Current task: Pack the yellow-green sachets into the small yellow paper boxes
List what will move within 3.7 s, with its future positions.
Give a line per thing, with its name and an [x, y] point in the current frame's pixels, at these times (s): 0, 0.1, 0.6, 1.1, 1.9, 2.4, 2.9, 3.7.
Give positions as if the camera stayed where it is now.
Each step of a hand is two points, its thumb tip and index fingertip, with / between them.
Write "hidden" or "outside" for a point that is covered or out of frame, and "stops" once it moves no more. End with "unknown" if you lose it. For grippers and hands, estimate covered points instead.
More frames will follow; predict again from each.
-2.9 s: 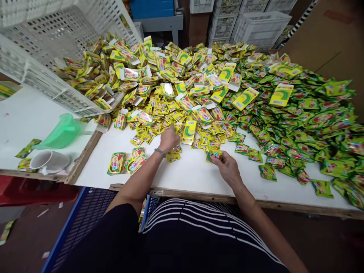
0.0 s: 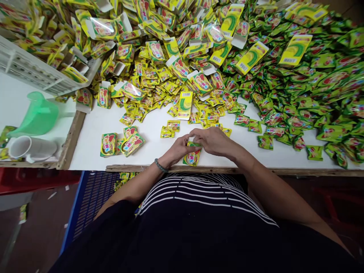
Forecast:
small yellow printed paper box: [192, 155] [193, 155] [191, 154] [195, 154] [193, 156] [136, 153] [141, 148] [141, 148]
green sachet: [242, 121] [242, 121] [242, 121] [242, 121] [242, 121] [242, 121] [242, 121] [232, 126]
left hand: [205, 150]/[200, 141] [201, 150]/[197, 141] [194, 152]/[189, 142] [198, 151]/[186, 141] [195, 150]/[189, 140] [142, 138]/[142, 137] [177, 124]/[175, 109] [216, 123]/[211, 118]
right hand: [199, 142]/[190, 139] [197, 143]/[189, 139] [198, 147]/[197, 145] [196, 144]/[195, 145] [196, 147]/[190, 144] [219, 131]/[217, 129] [260, 119]/[256, 120] [231, 124]/[231, 122]

